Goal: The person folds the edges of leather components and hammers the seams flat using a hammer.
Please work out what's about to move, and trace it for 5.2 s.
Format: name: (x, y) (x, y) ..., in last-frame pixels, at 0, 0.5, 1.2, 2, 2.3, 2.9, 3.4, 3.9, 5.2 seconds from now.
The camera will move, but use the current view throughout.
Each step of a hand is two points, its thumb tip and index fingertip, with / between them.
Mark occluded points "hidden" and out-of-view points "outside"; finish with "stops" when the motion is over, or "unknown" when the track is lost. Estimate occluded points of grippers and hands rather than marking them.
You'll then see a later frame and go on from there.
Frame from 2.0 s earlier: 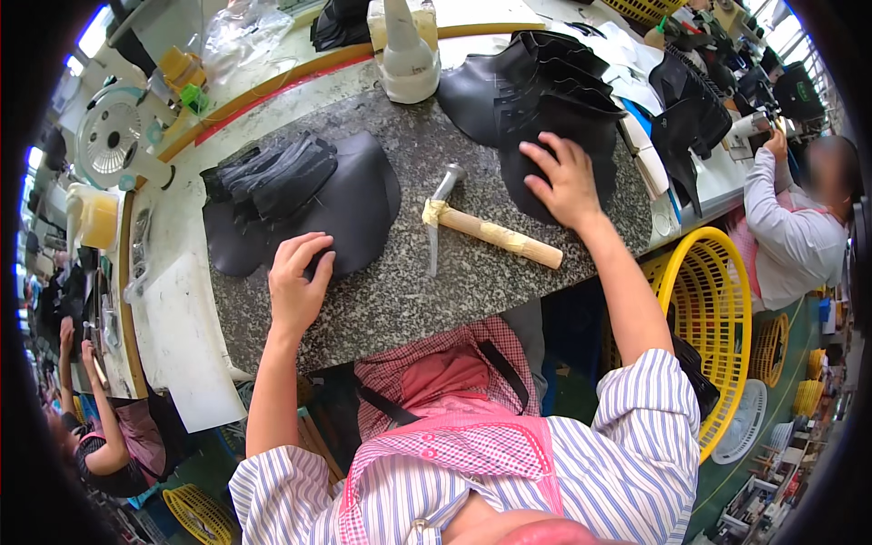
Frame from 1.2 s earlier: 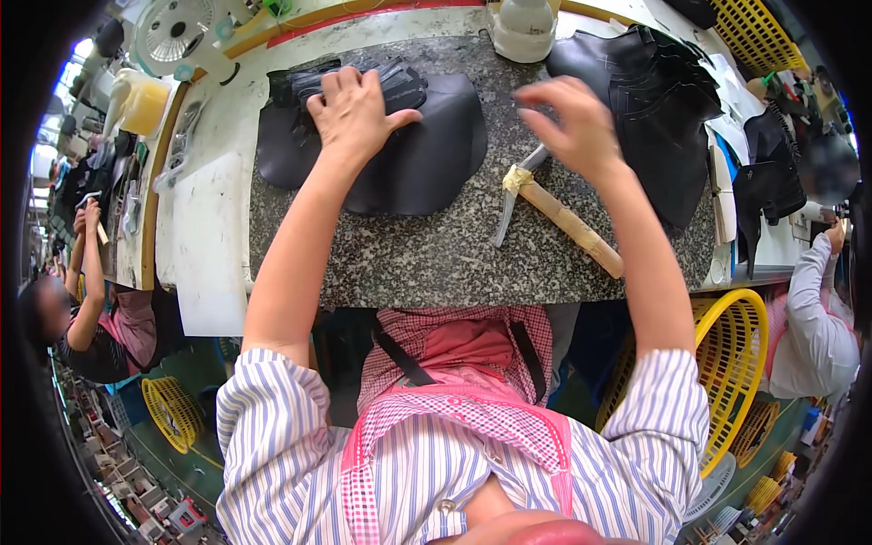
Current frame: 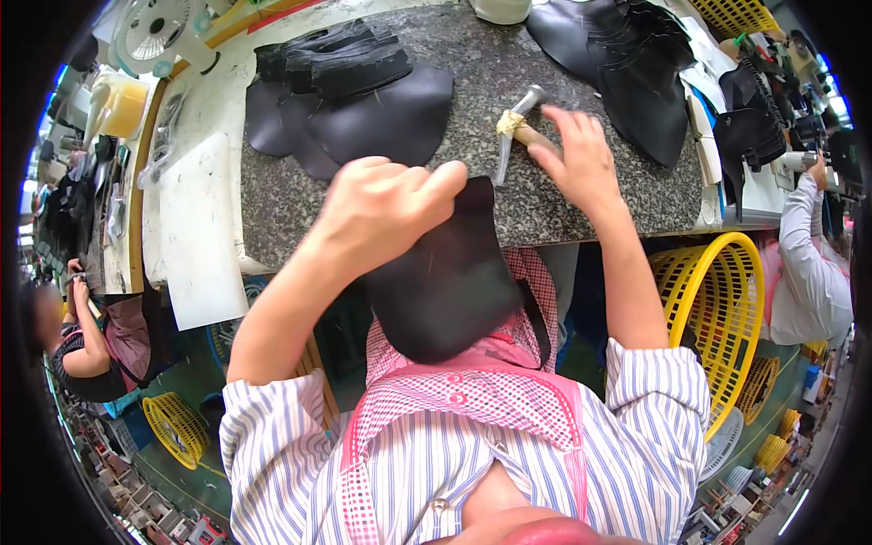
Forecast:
hammer with taped wooden handle: (529, 138) (604, 145) (557, 270) (563, 278) (558, 273) (560, 273) (569, 274) (621, 202) (557, 214)
black leather shoe piece: (439, 266) (474, 247) (487, 249) (489, 242) (487, 237) (492, 247) (494, 239) (497, 238) (490, 234)
left hand: (435, 194)/(451, 177) (447, 238)/(462, 209) (456, 251)/(478, 218) (458, 226)/(481, 206) (469, 222)/(477, 200) (462, 243)/(471, 227) (465, 226)/(475, 203) (468, 219)/(475, 201) (454, 232)/(458, 215)
right hand: (535, 147)/(549, 109) (599, 189)/(597, 176) (558, 280)/(559, 274) (552, 301)/(561, 282) (555, 285)/(559, 275) (555, 288)/(554, 275) (549, 298)/(559, 277) (586, 243)/(589, 224) (567, 249)/(570, 234)

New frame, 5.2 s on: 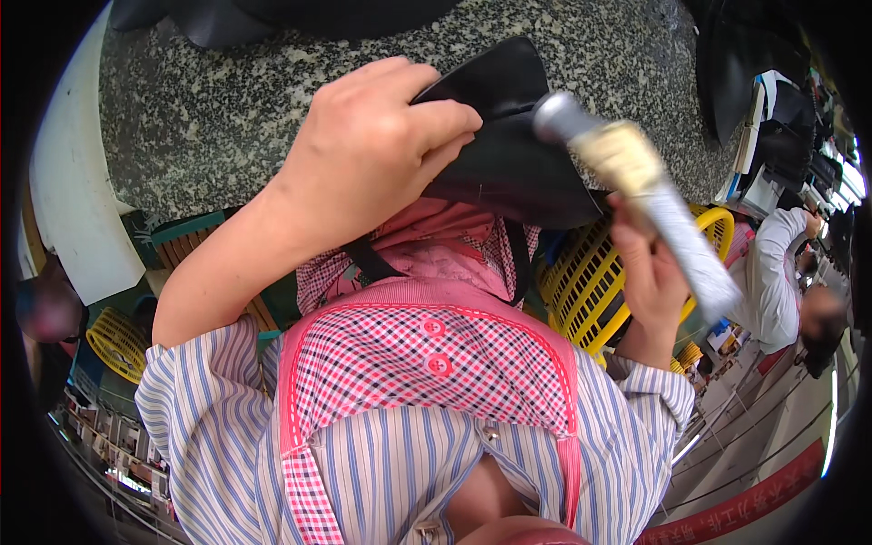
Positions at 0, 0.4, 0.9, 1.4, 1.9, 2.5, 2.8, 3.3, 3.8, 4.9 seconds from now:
hammer with taped wooden handle: (629, 177) (675, 192) (561, 226) (584, 208) (570, 189) (567, 222) (694, 201) (564, 203) (541, 201) (578, 140)
black leather shoe piece: (501, 147) (505, 144) (509, 138) (480, 140) (475, 131) (473, 133) (474, 127) (475, 113) (477, 123) (457, 129)
left hand: (451, 138)/(469, 117) (459, 139)/(479, 120) (426, 171)/(467, 141) (433, 143)/(448, 119) (437, 137)/(451, 112) (401, 150)/(422, 118) (420, 129)/(433, 105) (425, 126)/(434, 103) (415, 103)/(418, 93) (396, 104)/(394, 80)
right hand: (615, 218)/(622, 196) (631, 196)/(633, 172) (557, 241)/(571, 229) (578, 227)/(583, 210) (576, 215)/(592, 203) (552, 238)/(570, 229) (622, 208)/(625, 181) (550, 215)/(575, 204) (545, 216)/(560, 213) (562, 176)/(559, 143)

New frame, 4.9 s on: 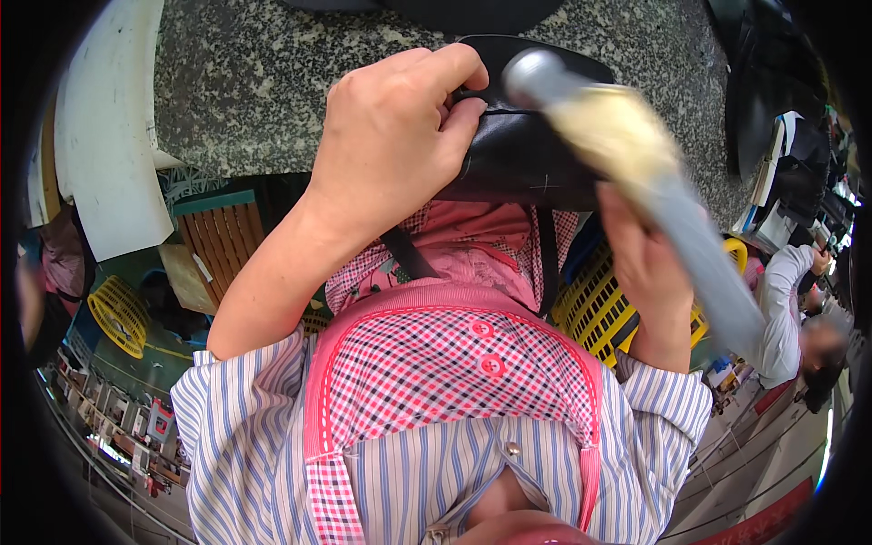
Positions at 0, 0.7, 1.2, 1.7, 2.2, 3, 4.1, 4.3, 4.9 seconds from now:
hammer with taped wooden handle: (627, 157) (586, 142) (568, 150) (596, 101) (590, 95) (691, 186) (709, 198) stops
black leather shoe piece: (525, 134) (517, 131) (517, 131) (523, 128) (519, 126) (525, 137) (513, 132) (510, 154) (525, 145)
left hand: (470, 102)/(473, 79) (449, 138)/(459, 111) (454, 136)/(451, 111) (457, 143)/(477, 15) (465, 152)/outside (487, 112)/(487, 101) (480, 109)/(518, 61) (482, 135)/(486, 106) (543, 142)/(531, 123)
right hand: (610, 188)/(610, 157) (594, 181)/(602, 161) (582, 195)/(584, 166) (604, 161)/(614, 130) (601, 156)/(602, 130) (682, 200)/(701, 200) (592, 150)/(607, 106) (604, 147)/(610, 135) (629, 160)/(628, 118)

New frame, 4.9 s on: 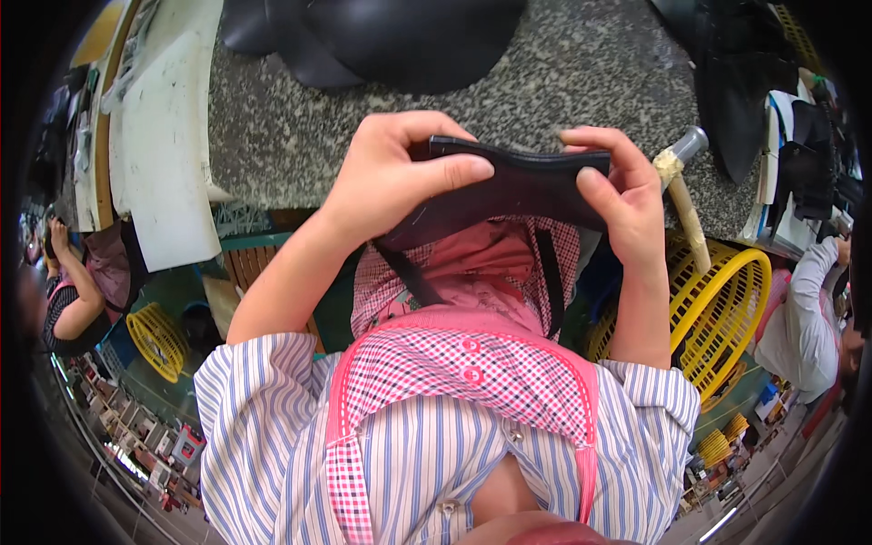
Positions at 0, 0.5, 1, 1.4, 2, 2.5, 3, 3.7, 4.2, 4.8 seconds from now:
hammer with taped wooden handle: (679, 193) (679, 193) (679, 193) (679, 193) (679, 193) (616, 228) (613, 236) (631, 184) (636, 170) (667, 151)
black leather shoe piece: (501, 184) (731, 87) (719, 82) stops
black leather shoe piece: (422, 38) (422, 38) (421, 25) (431, 276) (528, 212) (553, 205) (549, 198) (553, 190) (545, 185) (544, 179)
left hand: (487, 174)/(479, 161) outside outside (465, 96)/outside (495, 225)/(524, 189) (522, 188)/(542, 160) (521, 169)/(564, 155) (536, 169)/(549, 150) (495, 176)/(523, 161) (500, 174)/(520, 157)
right hand: (573, 175)/(571, 140) (773, 104)/(795, 87) outside (517, 241)/(530, 219) (635, 205)/(665, 179) (622, 250)/(620, 229) (610, 253)/(608, 232) (644, 213)/(646, 194) (636, 194)/(644, 182) (642, 181)/(646, 172)

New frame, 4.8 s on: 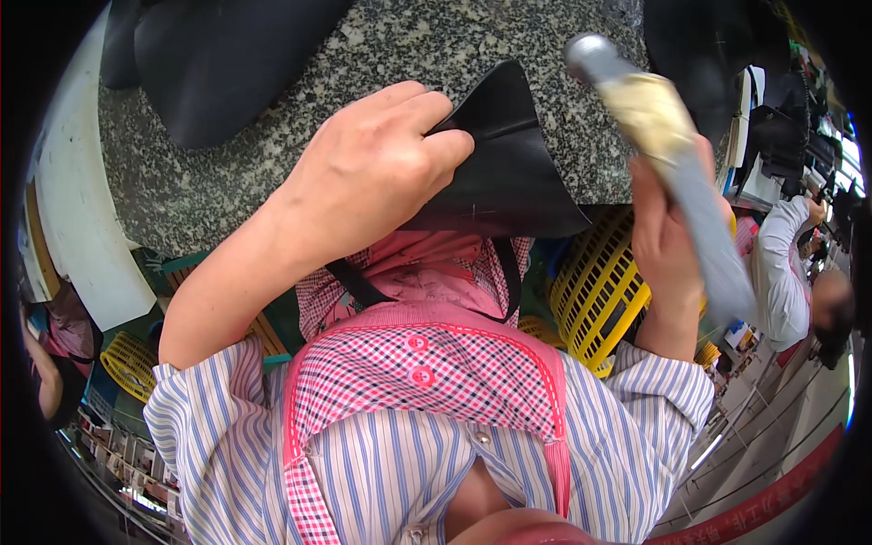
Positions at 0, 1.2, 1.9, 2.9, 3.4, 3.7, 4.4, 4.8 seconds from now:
hammer with taped wooden handle: (654, 136) (604, 157) (550, 225) (530, 225) (527, 125) (520, 167) (569, 141) (483, 219)
black leather shoe piece: (493, 163) (482, 159) (470, 161) (465, 160) (456, 158) (452, 160) (455, 150) (463, 143)
left hand: (438, 161)/(462, 140) (435, 158)/(449, 138) (402, 178)/(433, 152) (391, 179)/(421, 152) (404, 150)/(420, 128) (398, 161)/(417, 137) (395, 144)/(404, 126) (397, 127)/(400, 114)
right hand: (617, 165)/(622, 153) (583, 183)/(586, 153) (547, 233)/(562, 229) (531, 230)/(547, 227) (543, 165)/(557, 151) (534, 180)/(554, 178) (543, 154)/(556, 149) (497, 238)/(515, 221)

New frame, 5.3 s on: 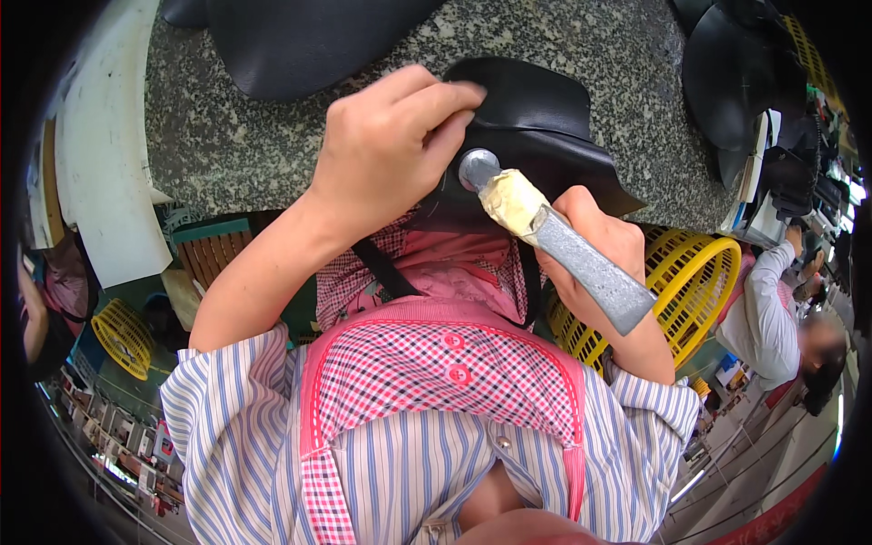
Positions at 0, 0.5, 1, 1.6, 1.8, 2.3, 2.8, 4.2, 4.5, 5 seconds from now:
hammer with taped wooden handle: (531, 218) (669, 171) (672, 140) (672, 140) (672, 140) (672, 140) (672, 140) (672, 140) (704, 152) (561, 219)
black leather shoe piece: (525, 147) (502, 161) (500, 167) (486, 182) (479, 187) (508, 187) (490, 177) (532, 164) (541, 160) (532, 149)
left hand: (460, 117)/(473, 91) (409, 130)/(412, 112) (436, 147)/(428, 145) (465, 162)/(477, 142) (460, 162)/(464, 152) (507, 129)/(500, 119) (442, 181)/(489, 142) (491, 125)/(501, 114) (494, 123)/(497, 116) (486, 114)/(490, 103)
right hand: (539, 236)/(556, 221) (643, 196)/(671, 183) (584, 209)/(644, 131) (497, 186)/(518, 198) (498, 195)/(518, 216) (529, 200)/(541, 199) (518, 183)/(524, 181) (656, 159)/(684, 137) (672, 179)/(679, 163) (569, 240)/(581, 223)

